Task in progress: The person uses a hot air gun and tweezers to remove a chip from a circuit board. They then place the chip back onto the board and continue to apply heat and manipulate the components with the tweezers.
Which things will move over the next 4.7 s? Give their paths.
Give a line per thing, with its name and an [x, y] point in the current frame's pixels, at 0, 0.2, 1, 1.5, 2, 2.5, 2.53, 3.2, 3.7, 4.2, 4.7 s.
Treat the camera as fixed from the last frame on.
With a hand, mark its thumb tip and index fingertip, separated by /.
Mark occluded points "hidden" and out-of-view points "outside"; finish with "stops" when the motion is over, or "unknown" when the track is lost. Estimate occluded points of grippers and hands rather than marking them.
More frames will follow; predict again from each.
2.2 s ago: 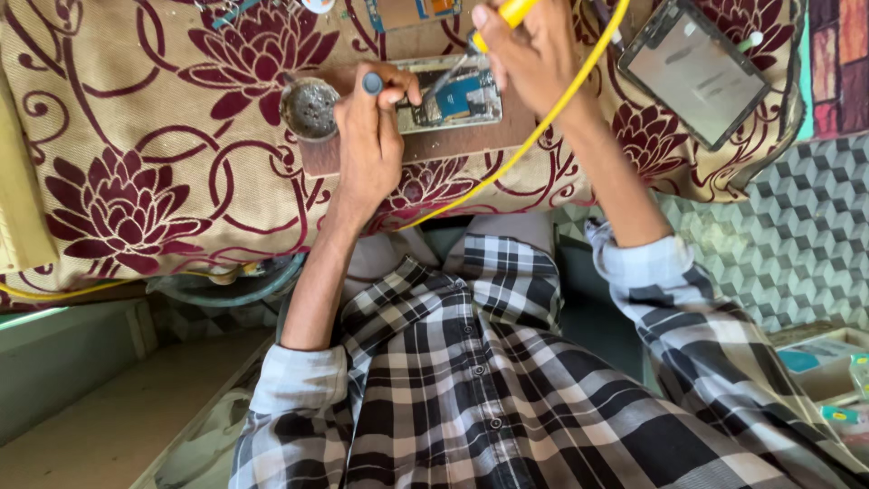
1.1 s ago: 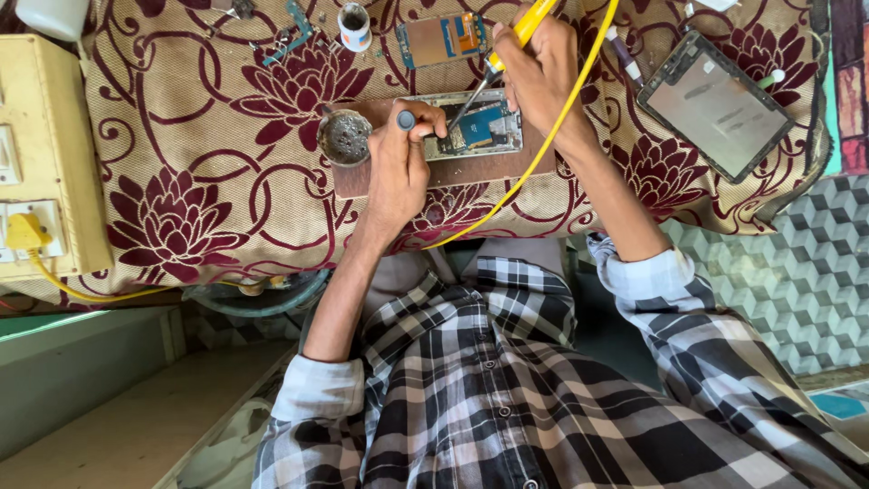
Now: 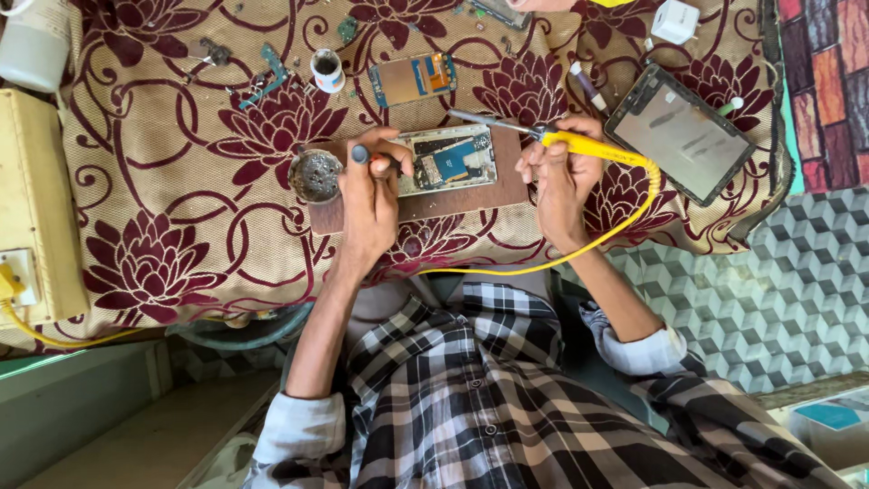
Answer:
yellow soldering iron: [565, 140] [577, 141] [562, 158] [570, 159] [573, 160] [563, 165] [563, 165] [582, 166] [580, 159] [575, 162] [579, 169]
orange screwdriver with gray cap: [371, 159] [365, 164] [386, 171] [384, 176] [384, 183] [404, 182] [405, 183] [405, 186] [419, 190] [396, 189] [381, 179]
left hand: [373, 154]/[392, 130] [371, 159]/[391, 143] [384, 163]/[414, 158] [389, 170]/[400, 165] [390, 176]/[396, 168] [401, 191]/[411, 174] [401, 191]/[412, 172] [401, 195]/[417, 171] [419, 191]/[439, 174] [396, 174]/[410, 165] [386, 170]/[394, 163]
right hand: [559, 140]/[558, 129] [575, 140]/[575, 128] [549, 155]/[559, 141] [563, 159]/[562, 145] [578, 164]/[568, 150] [549, 158]/[561, 147] [549, 158]/[561, 146] [588, 158]/[578, 156] [586, 152]/[583, 148] [585, 157]/[577, 153] [581, 161]/[578, 163]

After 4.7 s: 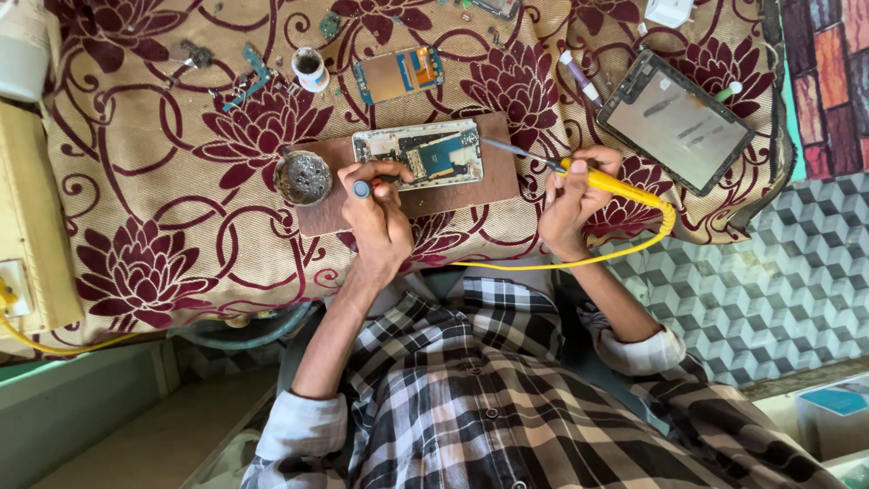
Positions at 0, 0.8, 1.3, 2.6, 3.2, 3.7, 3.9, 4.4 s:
orange screwdriver with gray cap: [372, 186] [395, 194] [400, 194] [407, 201] [411, 200] [412, 198] [411, 201] [404, 199]
left hand: [377, 176]/[385, 169] [392, 193]/[404, 171] [393, 192]/[411, 160] [402, 199]/[415, 167] [408, 206]/[419, 182] stops

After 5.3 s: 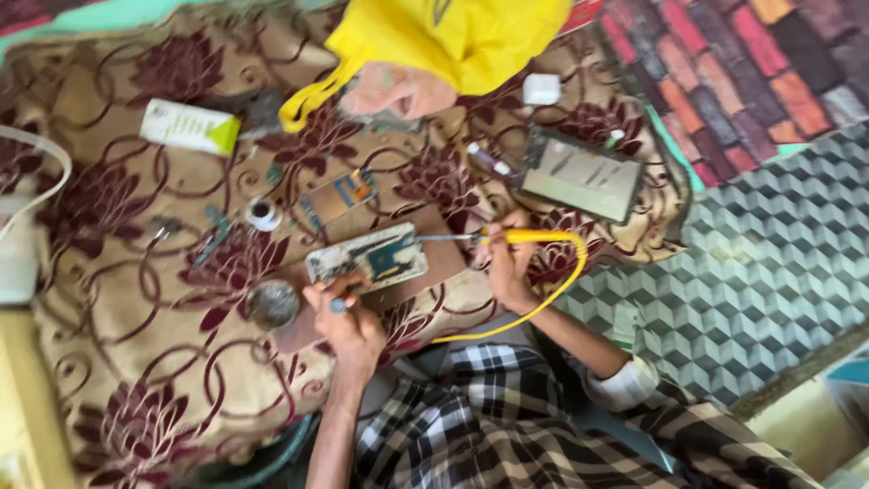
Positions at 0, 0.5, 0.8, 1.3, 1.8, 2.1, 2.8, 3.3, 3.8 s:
yellow soldering iron: [500, 236] [481, 204] [477, 206] [488, 209] [505, 206] [507, 245] [499, 241] [497, 236] [495, 230]
right hand: [494, 227]/[499, 233] [470, 193]/[484, 215] [469, 196]/[483, 215] [483, 202]/[484, 216] [505, 194]/[505, 200] [522, 239]/[504, 238] [500, 229]/[495, 235] [499, 222]/[493, 233] [493, 219]/[488, 227]

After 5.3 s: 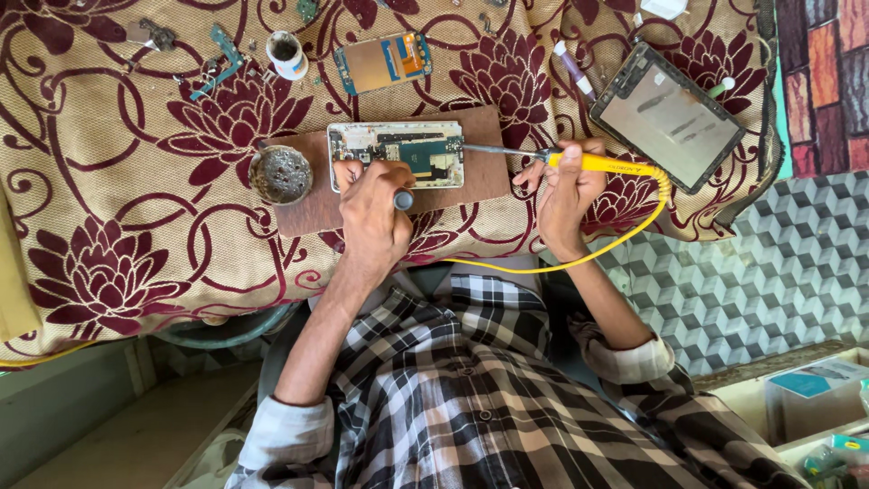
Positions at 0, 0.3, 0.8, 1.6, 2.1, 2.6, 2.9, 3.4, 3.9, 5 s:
yellow soldering iron: [565, 160] [561, 158] [558, 101] [569, 126] [576, 134] [607, 141] [712, 228] [719, 393] [730, 439] [735, 431]
orange screwdriver with gray cap: [403, 198] [408, 202] [406, 196] [396, 203] [404, 221] [413, 244] [401, 281] [360, 339] [397, 399] [385, 398]
blue phone circuit board: [417, 156] [417, 156] [417, 156] [412, 150] [406, 147] [416, 171] [431, 236] [429, 325] [448, 387] [441, 390]
left hand: [391, 186]/[404, 181] [394, 191]/[407, 179] [394, 198]/[404, 180] [391, 181]/[397, 182] [383, 165]/[409, 111] [428, 190]/[429, 172] [429, 250]/[449, 239] [433, 323]/[452, 318] [445, 356]/[456, 366] [445, 356]/[466, 379]
right hand: [575, 147]/[564, 153] [567, 143]/[567, 153] [557, 78]/[552, 97] [586, 106]/[568, 130] [598, 116]/[573, 126] [626, 118]/[599, 142] [770, 221]/[712, 216] [762, 428]/[751, 377] [783, 488]/[756, 412] outside/[757, 401]

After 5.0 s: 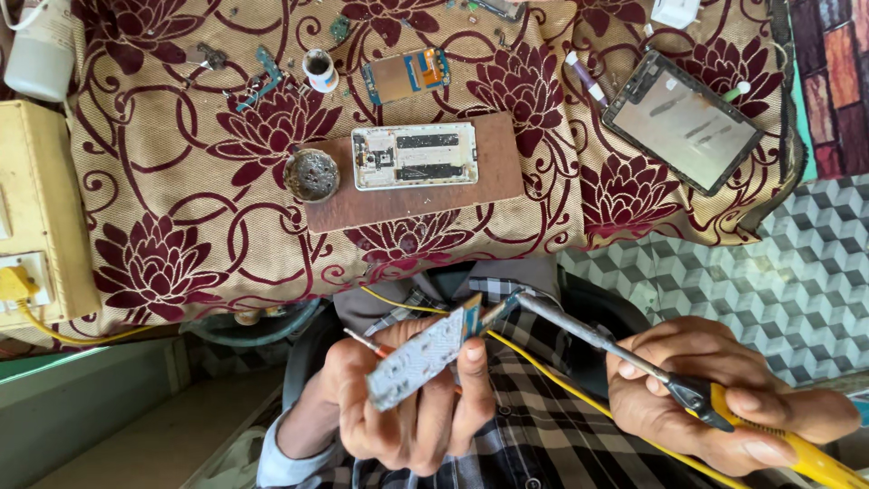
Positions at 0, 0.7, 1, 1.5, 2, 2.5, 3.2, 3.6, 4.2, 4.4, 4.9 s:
yellow soldering iron: [722, 407] [726, 412] [732, 353] [758, 322] [769, 281] [842, 313] [645, 192] [550, 175] [566, 153] [555, 153] [548, 161]
orange screwdriver with gray cap: [384, 352] [381, 353] [403, 367] [441, 393] [379, 152] [438, 135] [356, 173] [360, 197] [356, 169] [365, 169] [367, 169]
blue phone circuit board: [434, 348] [441, 348] [429, 347] [400, 284] [409, 152] [453, 168] [444, 156] stops
left hand: [441, 319]/[459, 341] [429, 323]/[440, 339] [456, 339]/[461, 343] [399, 297]/[407, 293] [391, 151]/[394, 156] [443, 138]/[427, 137] [380, 175]/[336, 125] [380, 201]/[366, 185] [373, 172]/[357, 153] [382, 173]/[361, 156] [379, 172]/[364, 160]
right hand: [779, 463]/[748, 381] [770, 442]/[798, 385] [739, 361]/[835, 344] [854, 347]/[763, 312] [813, 323]/[773, 278] [858, 370]/outside [670, 198]/[649, 171] [565, 167]/[542, 166] [583, 142]/[559, 152] [568, 141]/[551, 148] [550, 157]/[540, 151]

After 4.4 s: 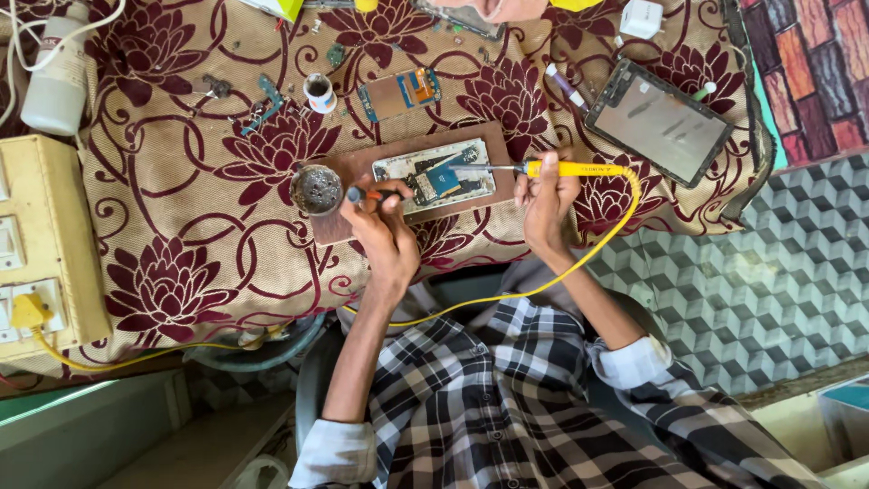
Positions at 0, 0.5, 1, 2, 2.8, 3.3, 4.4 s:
yellow soldering iron: [543, 168] [538, 176] [530, 183] [533, 185] [530, 182] [529, 184] [515, 180]
orange screwdriver with gray cap: [371, 194] [373, 194] [381, 194] [383, 197] [390, 198] [395, 201] [385, 190]
left hand: [386, 197]/[367, 182] [383, 197]/[370, 186] [386, 204]/[382, 187] [389, 202]/[389, 190] stops
right hand: [554, 157]/[539, 164] [540, 172]/[529, 168] [526, 188]/[526, 175] [537, 178]/[530, 178] [536, 173]/[528, 176] [533, 173]/[523, 177] [521, 168]/[515, 174]

